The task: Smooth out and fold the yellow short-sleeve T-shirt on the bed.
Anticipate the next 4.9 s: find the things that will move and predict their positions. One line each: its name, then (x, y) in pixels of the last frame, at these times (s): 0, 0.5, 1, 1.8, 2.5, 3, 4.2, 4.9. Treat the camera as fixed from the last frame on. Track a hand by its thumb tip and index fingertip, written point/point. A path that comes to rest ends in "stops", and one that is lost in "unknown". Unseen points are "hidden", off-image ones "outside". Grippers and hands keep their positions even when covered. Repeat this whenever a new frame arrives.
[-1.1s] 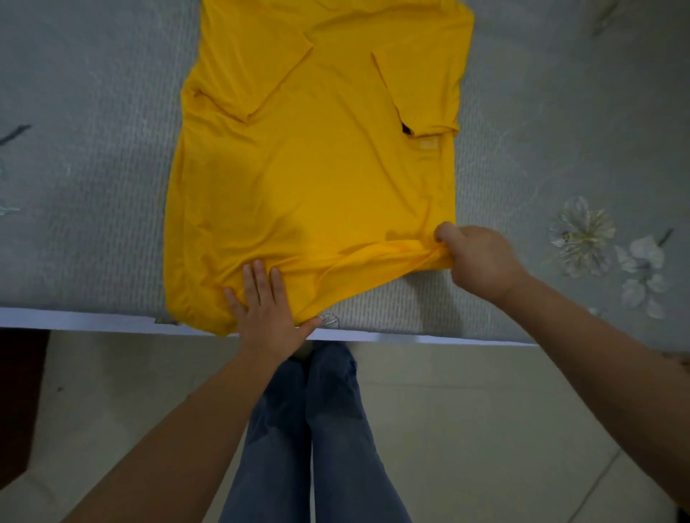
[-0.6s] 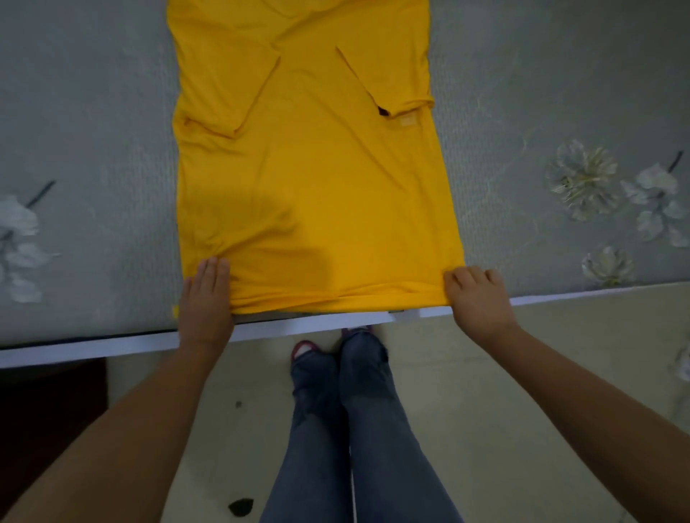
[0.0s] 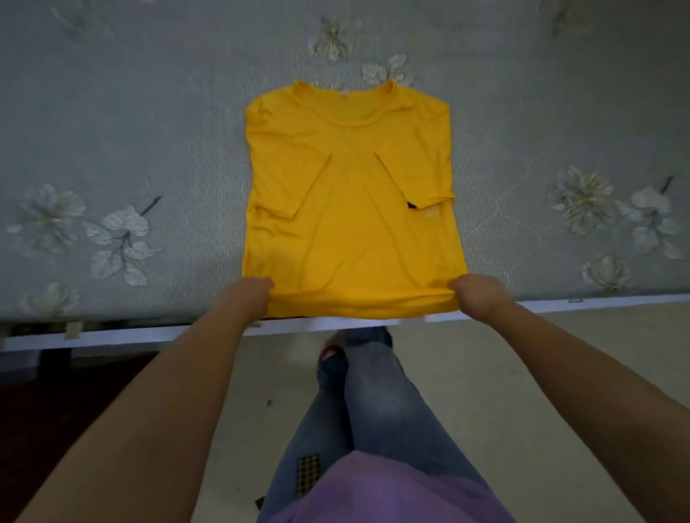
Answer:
yellow short-sleeve T-shirt: (351, 205) (354, 157) (353, 162) (361, 167) (393, 168) (388, 163) (384, 181) (399, 167)
left hand: (261, 297)/(269, 276) (236, 112)/(239, 120) (252, 91)/(249, 98) (415, 122)/(424, 120) (449, 120)/(455, 121) (438, 110)/(438, 114) (297, 195)/(327, 171) (326, 167)/(349, 153)
right hand: (462, 293)/(452, 287) (450, 106)/(461, 110) (448, 78)/(448, 87) (439, 210)/(453, 210) (473, 206)/(469, 221) (459, 203)/(455, 205) (336, 252)/(368, 234) (384, 231)/(405, 210)

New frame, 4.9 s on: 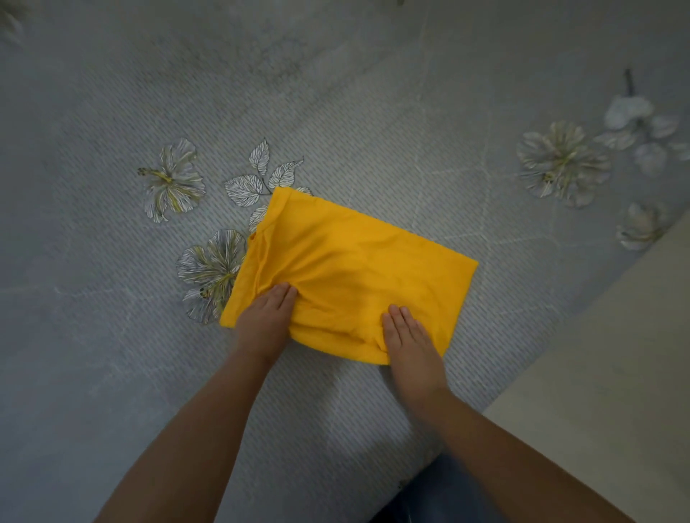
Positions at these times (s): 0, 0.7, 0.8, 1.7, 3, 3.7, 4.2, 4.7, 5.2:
yellow short-sleeve T-shirt: (350, 275) outside outside hidden outside outside outside outside outside
left hand: (272, 341)/(284, 301) (663, 111)/outside outside unknown
right hand: (390, 362)/(393, 318) outside outside unknown

